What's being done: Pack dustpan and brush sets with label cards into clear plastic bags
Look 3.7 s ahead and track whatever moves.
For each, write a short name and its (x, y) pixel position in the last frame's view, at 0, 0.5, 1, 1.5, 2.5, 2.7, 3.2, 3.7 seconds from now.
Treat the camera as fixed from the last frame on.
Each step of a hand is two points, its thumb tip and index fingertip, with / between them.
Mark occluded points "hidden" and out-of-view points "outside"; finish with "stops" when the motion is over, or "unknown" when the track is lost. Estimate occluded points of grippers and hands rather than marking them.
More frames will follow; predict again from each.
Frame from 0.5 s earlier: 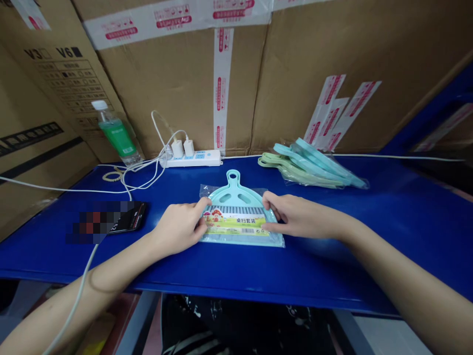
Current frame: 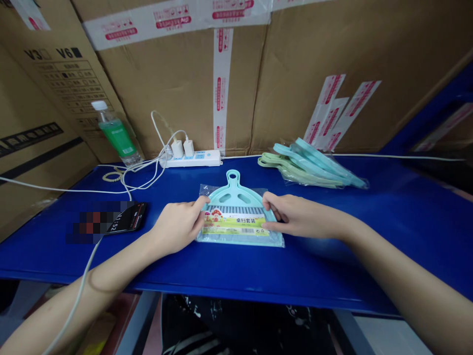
left hand: (201, 212)/(205, 204) (199, 212)/(205, 204) (199, 212)/(204, 204) (198, 211)/(204, 204) (198, 211)/(204, 204) (198, 211)/(204, 205) (202, 210)/(207, 207) (217, 224)/(215, 221)
right hand: (261, 225)/(270, 215) (261, 215)/(270, 216) (264, 208)/(277, 211) (264, 208)/(279, 213) (265, 208)/(278, 212) (266, 209)/(277, 211) (268, 210)/(275, 211) (270, 210)/(274, 212)

